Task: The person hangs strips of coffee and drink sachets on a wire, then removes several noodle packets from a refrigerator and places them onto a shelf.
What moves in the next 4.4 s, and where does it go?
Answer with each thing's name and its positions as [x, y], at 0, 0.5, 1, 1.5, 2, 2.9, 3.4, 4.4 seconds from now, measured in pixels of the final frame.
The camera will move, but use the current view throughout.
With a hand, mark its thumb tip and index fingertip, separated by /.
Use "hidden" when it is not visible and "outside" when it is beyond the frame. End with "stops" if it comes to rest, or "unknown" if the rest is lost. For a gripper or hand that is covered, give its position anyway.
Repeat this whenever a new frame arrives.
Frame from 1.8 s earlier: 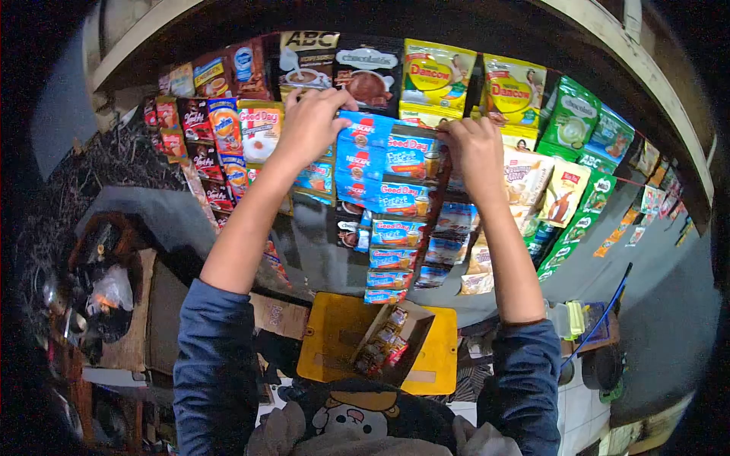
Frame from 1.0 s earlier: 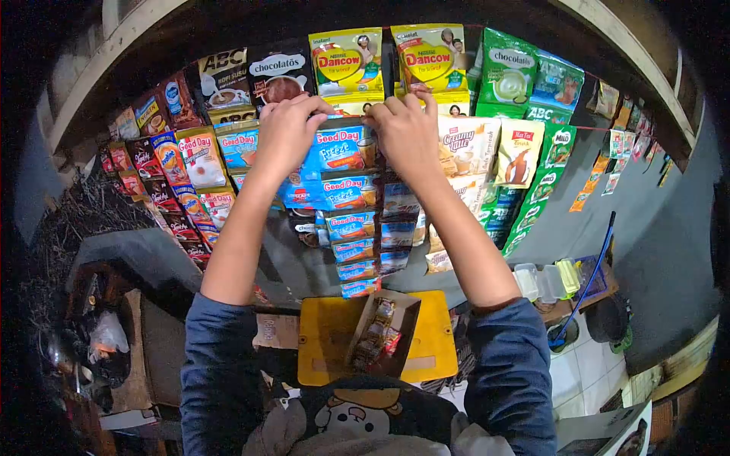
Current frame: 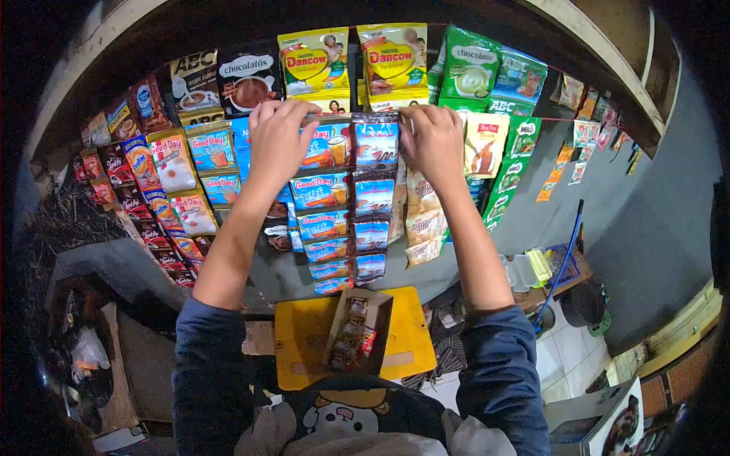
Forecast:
blue Good Day Freeze sachet strip: [324, 203] [323, 204] [324, 204] [323, 202] [333, 225] stops
left hand: [315, 122]/[315, 110] [320, 115]/[316, 112] [306, 110]/[305, 106] [273, 129]/[274, 114] [350, 182]/[345, 149] [375, 225]/[364, 187] [382, 276]/[372, 254] [354, 358]/[349, 351]
right hand: [408, 125]/[407, 112] [408, 120]/[410, 109] [345, 121]/[345, 111] [337, 116]/[341, 110] [408, 133]/[407, 115] [494, 142]/[515, 138] [497, 211]/[516, 196] [374, 351]/[374, 348]

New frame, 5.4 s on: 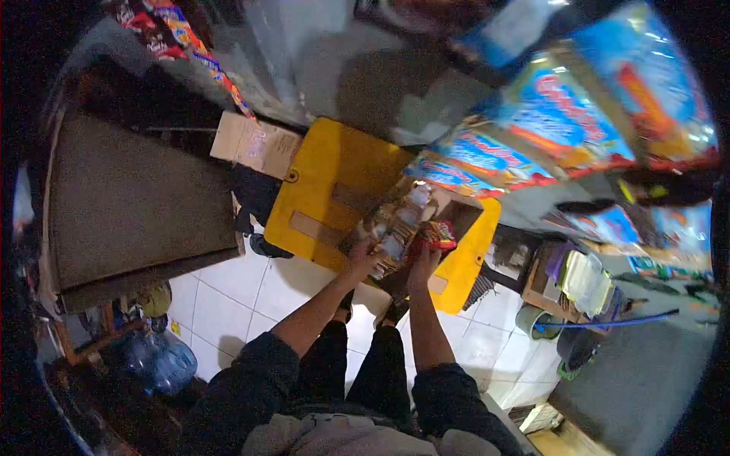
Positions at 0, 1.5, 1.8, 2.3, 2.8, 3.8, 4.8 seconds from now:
brown Indocafe Coffeemix sachet strip: [395, 230] [584, 425] [576, 446] [554, 409] [576, 401] [611, 397] [675, 375]
red Drink Beng-Beng sachet strip: [435, 237] outside outside outside outside [643, 437] hidden
left hand: [386, 254]/[382, 248] outside/[581, 451] outside/[584, 455] [589, 424]/[586, 403] [640, 425]/[660, 393] [631, 409]/[631, 386] unknown
right hand: [426, 242]/[426, 239] outside/[604, 452] outside/[578, 455] outside outside [645, 430]/[652, 415] unknown

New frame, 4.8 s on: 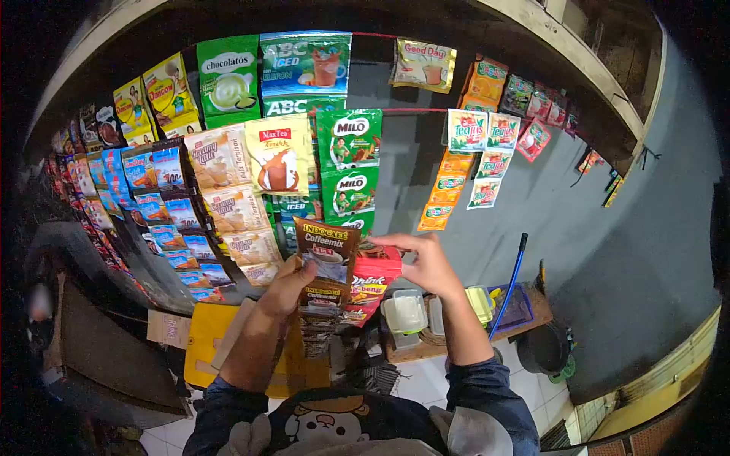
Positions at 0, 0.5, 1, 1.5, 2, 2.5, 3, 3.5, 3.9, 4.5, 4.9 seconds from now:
brown Indocafe Coffeemix sachet strip: [324, 279] [373, 265] [376, 236] [380, 218] [379, 232] [341, 205] [342, 153] [346, 144] [393, 133] [384, 126] [411, 44]
red Drink Beng-Beng sachet strip: [371, 283] [417, 189] [425, 176] [424, 166] [415, 172] [409, 183] stops
left hand: [314, 259]/[330, 249] [366, 234]/[385, 233] [367, 200]/[390, 198] [382, 167]/[399, 173] [379, 200]/[392, 201] [316, 121]/[357, 124] [350, 86]/[347, 54] [368, 11]/[379, 21] [384, 9]/[408, 25] outside outside
right hand: [394, 260]/[377, 239] [442, 125]/[439, 113] [447, 108]/[444, 97] [446, 132]/[430, 139] [427, 175]/[430, 171] [386, 125]/[355, 103] [392, 43]/[395, 33] [396, 27]/[406, 51] [416, 22]/[410, 26] [388, 209]/[383, 194] [449, 88]/[449, 70]

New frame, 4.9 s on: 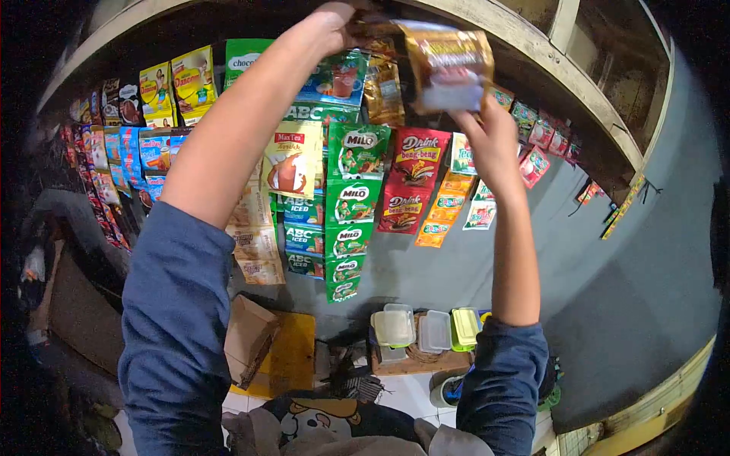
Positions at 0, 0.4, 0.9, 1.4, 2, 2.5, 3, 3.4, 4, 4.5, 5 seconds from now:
brown Indocafe Coffeemix sachet strip: [424, 66] [384, 78] [400, 78] [397, 92] [390, 91] [390, 91] [390, 91] [390, 91] [390, 91] [390, 91] hidden
left hand: [361, 3]/[377, 9] [363, 5]/[381, 7] [408, 54]/[394, 46] [407, 58]/[389, 43] [422, 141]/[441, 133] [460, 163]/[473, 140] [446, 179]/[460, 156] [443, 232]/[454, 209] [309, 359]/[298, 346] [260, 407]/[246, 398] [226, 398]/[221, 395]
right hand: [454, 110]/[456, 93] [423, 109]/[417, 99] [398, 123]/[398, 115] [453, 74]/[451, 63] [508, 151]/[515, 139] [527, 159]/[557, 155] [516, 168]/[541, 152] [502, 195]/[527, 175] [354, 345]/[350, 327] [283, 378]/[273, 366] [267, 366]/[261, 371]

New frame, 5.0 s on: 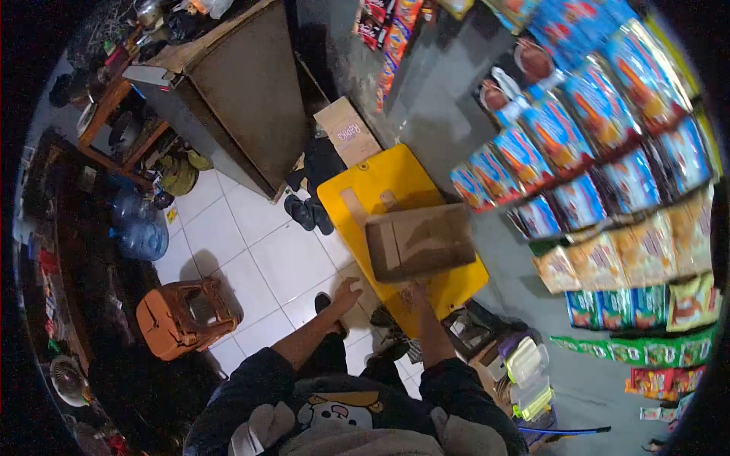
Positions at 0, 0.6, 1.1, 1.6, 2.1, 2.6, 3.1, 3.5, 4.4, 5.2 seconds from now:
open cardboard box: [420, 242] [324, 195] [337, 128] [333, 124] [320, 129] stops
gray refrigerator door: [200, 125] [200, 125] [200, 125] [200, 125] [200, 125] [200, 125] [200, 125] [200, 125] [190, 104] [160, 127]
left hand: [360, 291]/[357, 280] [316, 246]/[309, 239] [311, 159]/[310, 155] [276, 181]/[282, 180] [213, 158]/[215, 157] [146, 177]/[154, 176] [92, 208]/[99, 205] [102, 165]/[106, 160] [126, 73]/[129, 66] [97, 131]/[101, 123]
right hand: [417, 283]/[405, 279] [335, 236]/[343, 232] [340, 152]/[338, 154] [330, 136]/[327, 138] [249, 138]/[252, 141] [172, 151]/[176, 153] [108, 184]/[106, 175] [120, 146]/[119, 136] [129, 70]/[131, 63] [98, 115]/[100, 112]

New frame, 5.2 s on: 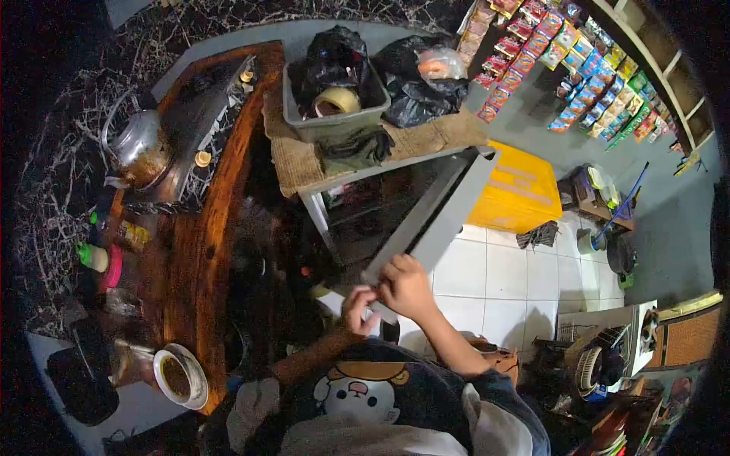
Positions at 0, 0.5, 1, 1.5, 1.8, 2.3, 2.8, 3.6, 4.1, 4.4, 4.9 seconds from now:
gray refrigerator door: [428, 228] [499, 246] [510, 234] [512, 219] [512, 219] [512, 219] [512, 219] [511, 240] [459, 233] [419, 222] [438, 195]
yellow Mie Gelas noodle packet: hidden [463, 231] [463, 231] [463, 231] [463, 231] [463, 237] [460, 242] [427, 244] [380, 254] [338, 239] [447, 231]
green noodle packet: hidden hidden [471, 247] [471, 247] [471, 247] [465, 253] [495, 259] [531, 253] [425, 288] [399, 257] [479, 267]
left hand: [380, 310]/[377, 294] [426, 306]/[436, 293] [389, 294]/[393, 281] [411, 280]/[413, 269] [462, 252]/[466, 243] [464, 238]/[465, 233] [463, 236]/[462, 231] [424, 218]/[431, 215] [372, 215]/[379, 219] [327, 210]/[332, 205] [455, 215]/[450, 211]
right hand: [386, 281]/[388, 273] [532, 280]/[547, 261] [543, 251]/[571, 243] [465, 294]/[477, 281] [484, 251]/[485, 244] [491, 242]/[491, 241] [536, 244]/[539, 244] [564, 240]/[564, 243] [464, 264]/[456, 269] [439, 237]/[431, 243] [517, 269]/[523, 261]

